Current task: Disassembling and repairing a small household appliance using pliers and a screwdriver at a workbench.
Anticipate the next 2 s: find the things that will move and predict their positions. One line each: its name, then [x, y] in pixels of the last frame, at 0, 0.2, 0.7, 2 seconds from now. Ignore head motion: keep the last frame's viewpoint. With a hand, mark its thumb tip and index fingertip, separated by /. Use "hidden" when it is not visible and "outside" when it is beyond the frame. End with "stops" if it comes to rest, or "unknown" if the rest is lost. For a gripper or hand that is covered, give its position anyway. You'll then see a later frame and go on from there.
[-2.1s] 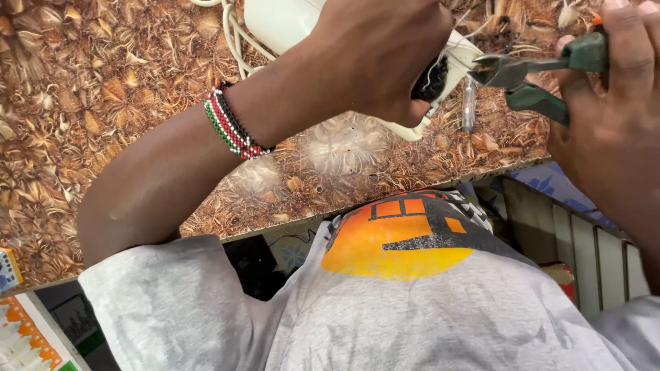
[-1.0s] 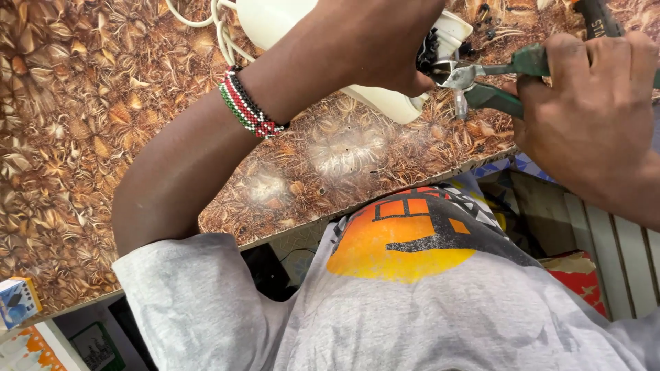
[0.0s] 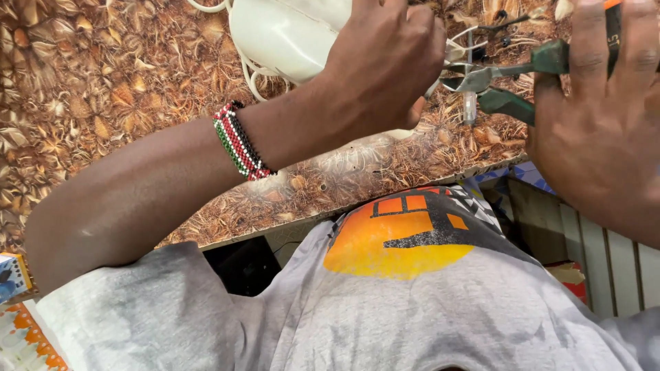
white plastic appliance body: [322, 46] [325, 43] [331, 38] [327, 63]
green-handled cutting pliers: [526, 82] [515, 83] [516, 90] [555, 89]
left hand: [425, 95]/[412, 34] [428, 91]/[403, 47] [423, 80]/[403, 56] [434, 119]/[419, 48]
right hand: [546, 75]/[553, 52] [534, 64]/[548, 45] [542, 75]/[568, 50] [537, 103]/[565, 113]

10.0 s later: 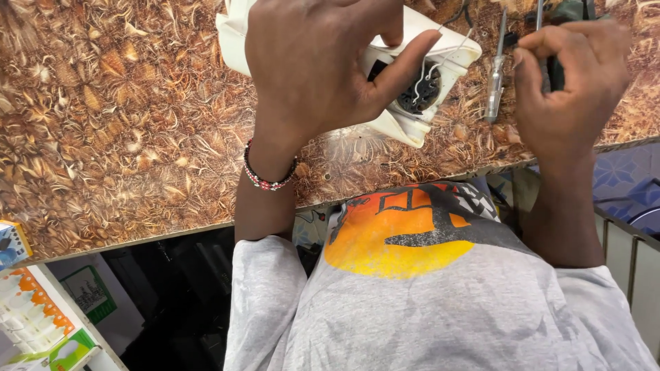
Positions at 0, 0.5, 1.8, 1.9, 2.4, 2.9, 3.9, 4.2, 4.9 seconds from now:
white plastic appliance body: [356, 60] [342, 78] [333, 93] [327, 91] [336, 76] [331, 80] [345, 56] [342, 56] [322, 88]
left hand: [437, 31]/[384, 45] [412, 66]/[368, 86] [360, 83]/[352, 81] [344, 83]/[357, 68] [317, 62]/[241, 42] [325, 73]/[255, 29] [335, 67]/[273, 51] [329, 68]/[274, 13] [274, 87]/[273, 49]
right hand: [521, 49]/[527, 49] [527, 26]/[534, 19] [407, 127]/[418, 113] [405, 125]/[416, 114] [419, 115]/[424, 116] [429, 113]/[422, 117] [579, 41]/[606, 59] [531, 52]/[556, 58] [552, 85]/[599, 43]

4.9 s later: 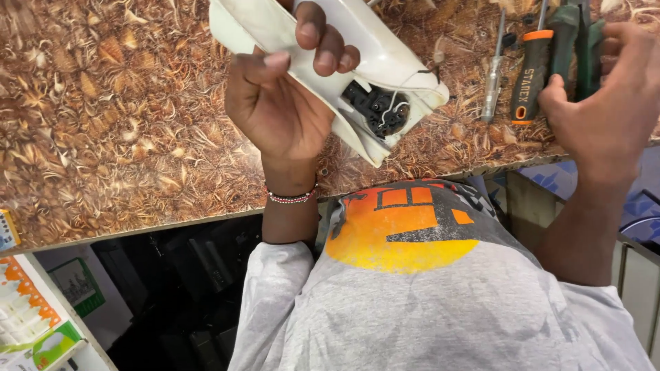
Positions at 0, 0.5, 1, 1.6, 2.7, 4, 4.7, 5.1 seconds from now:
white plastic appliance body: [330, 64] [331, 68] [336, 56] [326, 70] [317, 54] [342, 37] [332, 48] [324, 56]
green-handled cutting pliers: [575, 46] [587, 49] outside [575, 101] [478, 93] [526, 105] [503, 103] [494, 101]
left hand: [281, 62]/[283, 19] [288, 32]/[292, 52] [291, 35]/[292, 8] [296, 23]/[304, 44] outside/[305, 9] outside [317, 17]/outside [307, 24]/[289, 36]
right hand: [556, 80]/[604, 38] [570, 70]/[607, 48] [653, 45]/[642, 33] [539, 108]/[549, 103] [556, 78]/[585, 78] [544, 118]/[565, 119] [531, 102]/[555, 98] [524, 122]/[556, 112]

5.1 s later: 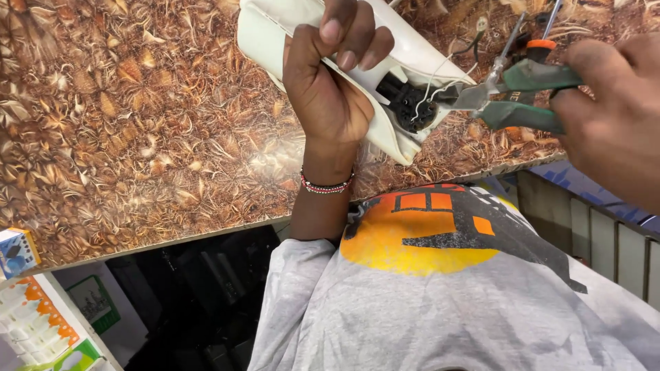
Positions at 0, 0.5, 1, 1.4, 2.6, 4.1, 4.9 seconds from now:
white plastic appliance body: [356, 62] [369, 64] [375, 63] [372, 61] [386, 43] [361, 53] [357, 65]
green-handled cutting pliers: [526, 96] [532, 106] [524, 118] [511, 138] [642, 12] [637, 20] [637, 20]
left hand: [340, 32]/[323, 45] [357, 3]/[335, 31] outside/[345, 27] [339, 34]/[317, 31] outside/[363, 1] outside/[343, 11] [353, 18]/[339, 29]
right hand: [546, 117]/[580, 105] [592, 90]/[604, 83] [558, 114]/[577, 135] [498, 169]/[520, 149] [621, 9]/outside [431, 123]/[454, 54] [413, 118]/[451, 77]

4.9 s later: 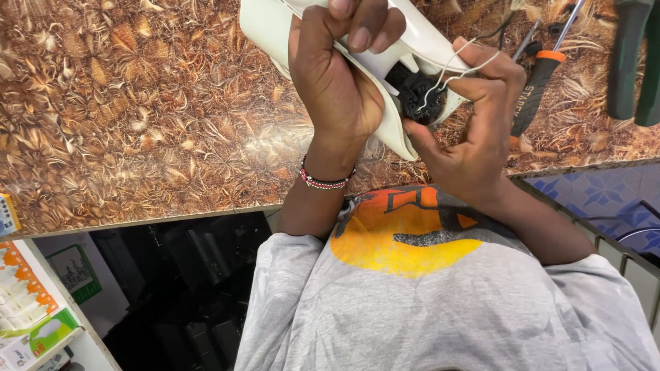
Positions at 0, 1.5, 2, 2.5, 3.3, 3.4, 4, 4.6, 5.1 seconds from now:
white plastic appliance body: [356, 60] [359, 51] [367, 56] [361, 68] [361, 83] [360, 93] [334, 68] [343, 69] [346, 69]
green-handled cutting pliers: [637, 52] [637, 52] [637, 52] [652, 94] [543, 223] [531, 207] [470, 181] [458, 130] [500, 135]
left hand: [355, 10]/[339, 21] outside/[339, 15] [338, 29]/outside [328, 53]/[301, 21] [354, 43]/[333, 79] [360, 56]/[332, 58] [343, 30]/outside [325, 37]/[291, 14] [323, 48]/[289, 22]
right hand: [408, 121]/[451, 82] [416, 130]/[450, 65] unknown

